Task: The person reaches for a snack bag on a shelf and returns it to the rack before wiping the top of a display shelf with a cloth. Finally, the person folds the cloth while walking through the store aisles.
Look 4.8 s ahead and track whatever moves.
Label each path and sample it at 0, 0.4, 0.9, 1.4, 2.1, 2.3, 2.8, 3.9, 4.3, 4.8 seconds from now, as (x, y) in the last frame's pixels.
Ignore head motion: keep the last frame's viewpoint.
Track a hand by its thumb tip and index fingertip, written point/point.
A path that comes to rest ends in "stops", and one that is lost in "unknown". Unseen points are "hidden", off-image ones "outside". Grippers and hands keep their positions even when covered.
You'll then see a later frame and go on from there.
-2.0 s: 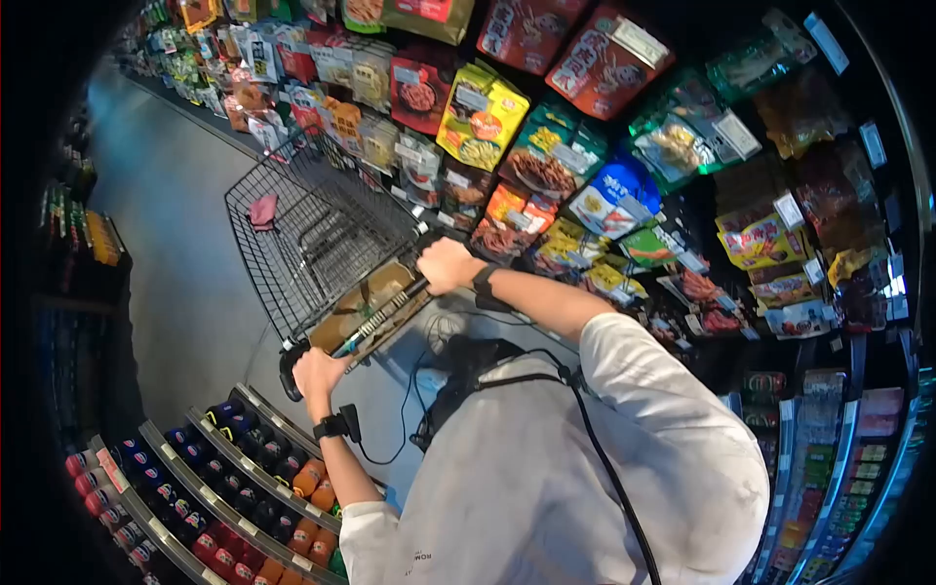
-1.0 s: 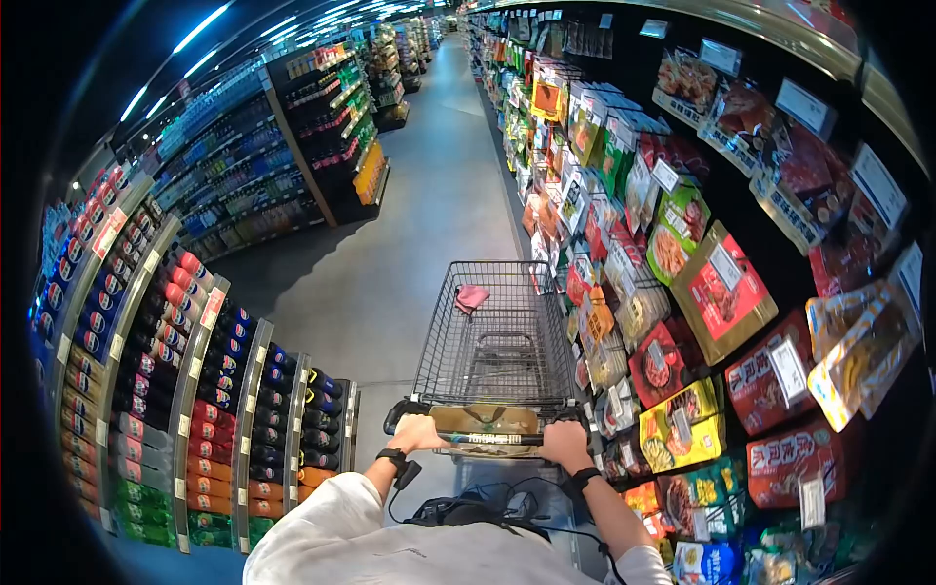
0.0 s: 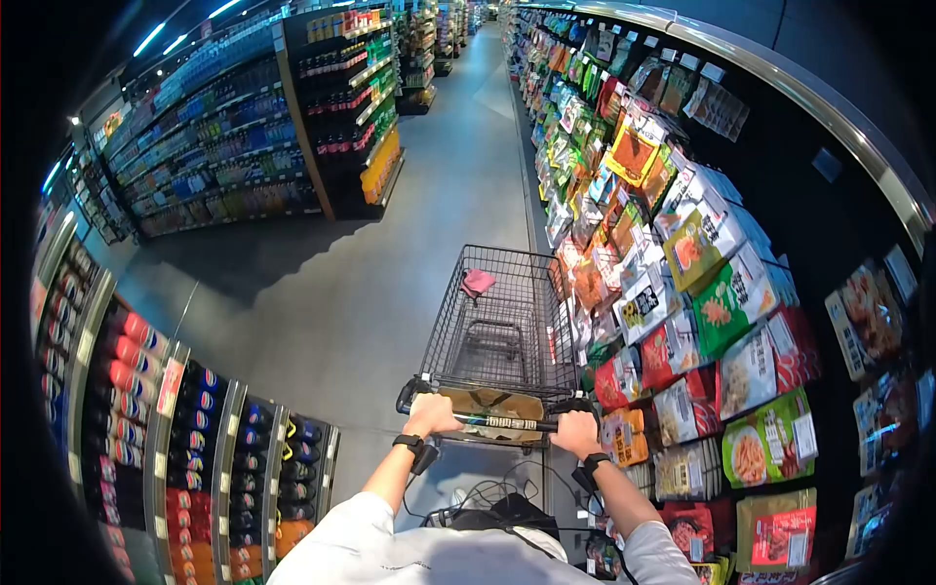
black wire shopping cart: (497, 333) (506, 252) (507, 180) (500, 136) (511, 103) (511, 96) (508, 88) stops
left hand: (458, 427)/(441, 419) (468, 326)/(452, 320) (479, 230)/(463, 228) (477, 167)/(466, 166) (486, 124)/(477, 124) (488, 116)/(480, 116) (488, 98)/(482, 98) stops
right hand: (556, 435)/(564, 430) (552, 335)/(561, 332) (544, 235)/(550, 235) (529, 175)/(535, 176) (526, 126)/(530, 127) (527, 117)/(530, 118) (535, 66)/(538, 65) (583, 42)/(591, 38) (588, 46)/(596, 47) (586, 47)/(591, 50)

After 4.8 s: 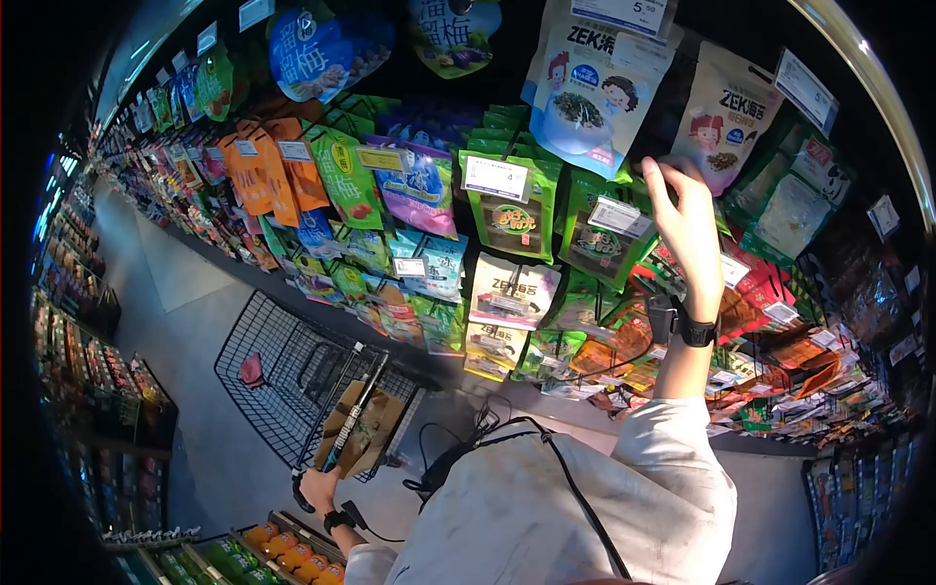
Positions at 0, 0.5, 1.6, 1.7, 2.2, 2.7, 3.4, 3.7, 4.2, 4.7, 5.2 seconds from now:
right hand: (646, 168)/(653, 166) (649, 172)/(663, 159) (636, 110)/(637, 92) (632, 106)/(641, 86) (618, 102)/(651, 78) (691, 158)/(711, 124) (735, 141)/(756, 137) (736, 144)/(737, 136) (746, 151)/(744, 140) (749, 159)/(777, 135) (625, 117)/(625, 115)

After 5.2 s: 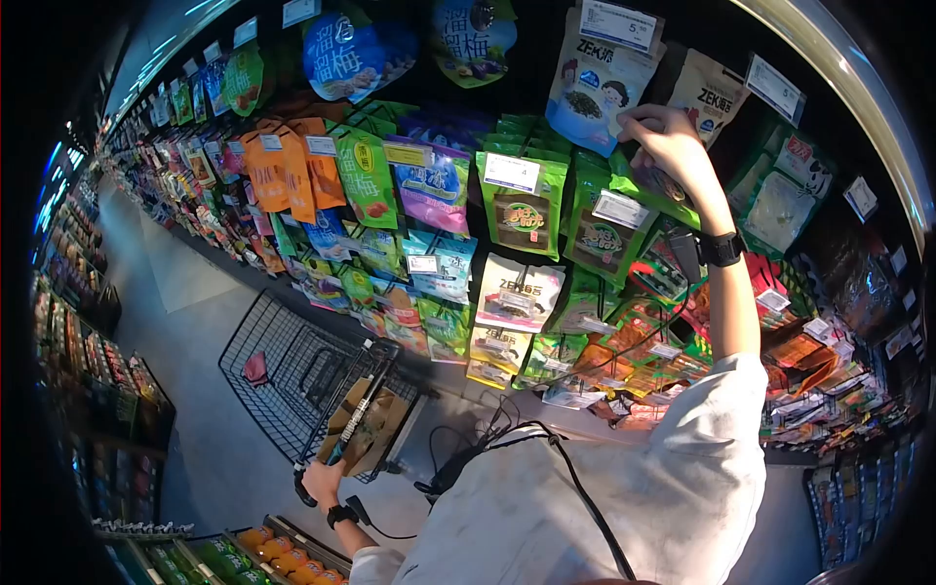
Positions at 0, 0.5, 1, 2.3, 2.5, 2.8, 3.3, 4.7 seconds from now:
right hand: (623, 120)/(624, 120) (624, 121)/(628, 125) (641, 109)/(638, 111) (648, 127)/(649, 121) (645, 127)/(646, 123) (644, 132)/(645, 128) (648, 136)/(648, 130) (639, 143)/(649, 141)

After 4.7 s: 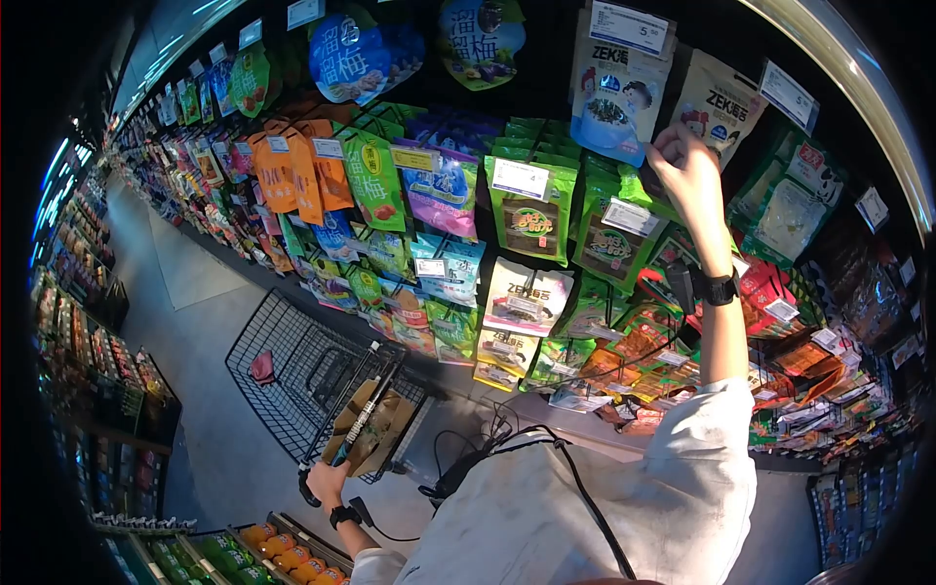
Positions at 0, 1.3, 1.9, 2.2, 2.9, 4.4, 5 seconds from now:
black wire shopping cart: (314, 382) (301, 378) (251, 345) (222, 322) (184, 282) (141, 241) (132, 230)
left hand: (345, 465)/(328, 470) (360, 467)/(341, 481) (294, 428)/(280, 441) (253, 394)/(241, 406) (201, 333)/(193, 347) (143, 270)/(140, 277) (132, 253)/(129, 259)
right hand: (649, 149)/(660, 147) (392, 403)/(384, 394) (323, 368)/(323, 358) (283, 338)/(284, 330) (224, 289)/(227, 283) (155, 246)/(160, 240) (147, 231)/(149, 229)

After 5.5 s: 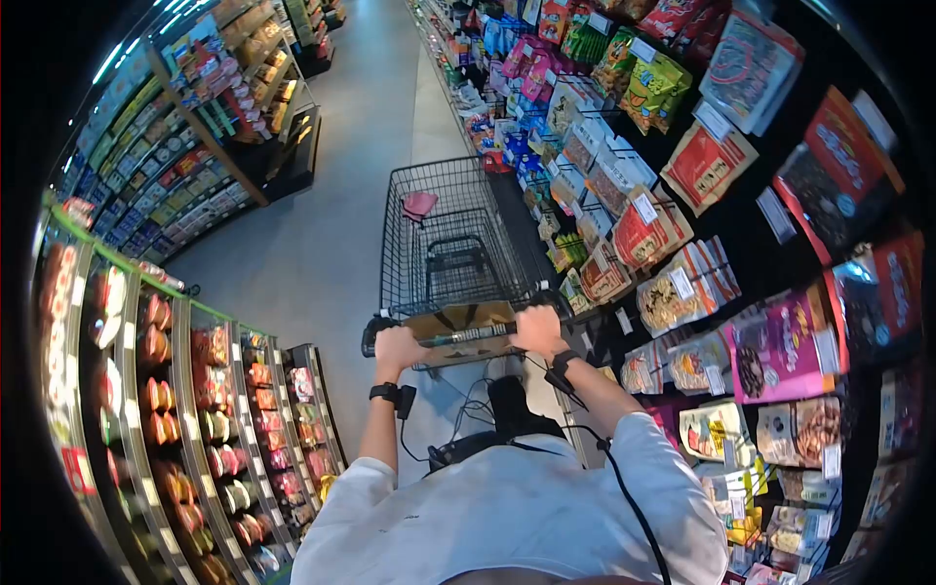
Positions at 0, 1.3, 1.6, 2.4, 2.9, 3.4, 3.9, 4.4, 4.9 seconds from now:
black wire shopping cart: (450, 252) (409, 94) (404, 78) (398, 48) (393, 40) (395, 36) stops
pink cloth: (418, 205) (418, 205) (418, 205) (418, 205) (418, 205) (418, 205) (418, 205) (418, 205) (387, 9)
left hand: (432, 352)/(408, 346) (380, 92)/(370, 95) (378, 69)/(368, 72) (375, 38)/(368, 41) (377, 14)/(370, 22) (388, 22)/(388, 21) (393, 31)/(389, 33) (395, 30)/(392, 33) (394, 8)/(394, 6)
right hand: (514, 336)/(524, 326) (425, 84)/(433, 82) (418, 61)/(423, 61) (407, 31)/(411, 30) (398, 23)/(402, 23) (390, 13)/(400, 16) stops

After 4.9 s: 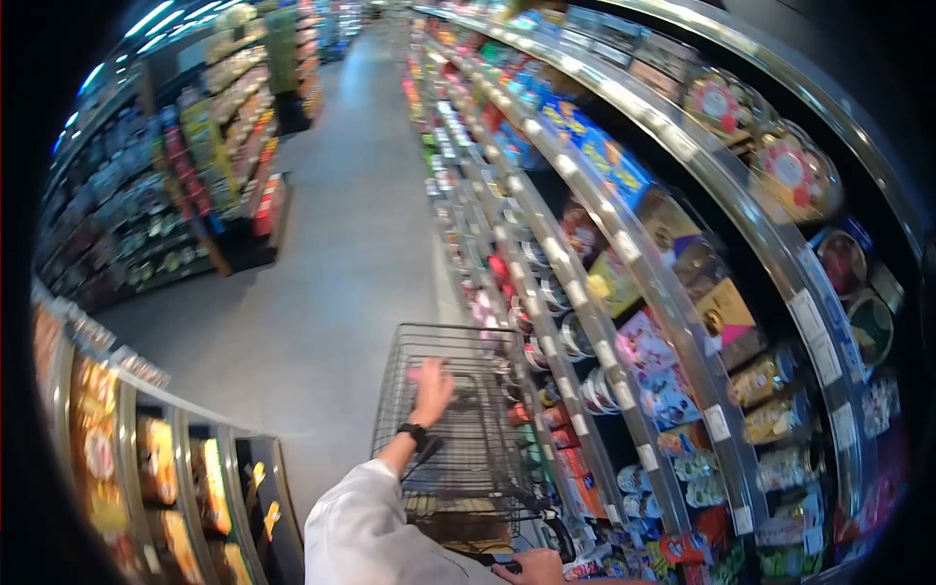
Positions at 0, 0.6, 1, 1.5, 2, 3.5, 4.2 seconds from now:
black wire shopping cart: (461, 427) (445, 405) (440, 415) stops
pink cloth: (421, 374) (506, 463) (557, 523) (567, 532) (572, 529) (558, 523) (522, 506)
left hand: (447, 375)/(446, 361) (540, 529)/(561, 516) outside outside outside outside outside/(493, 577)
right hand: (501, 568)/(515, 563) (560, 559)/(568, 541) outside/(594, 577) outside/(611, 579) outside/(622, 584) outside/(579, 578) (511, 584)/(517, 570)

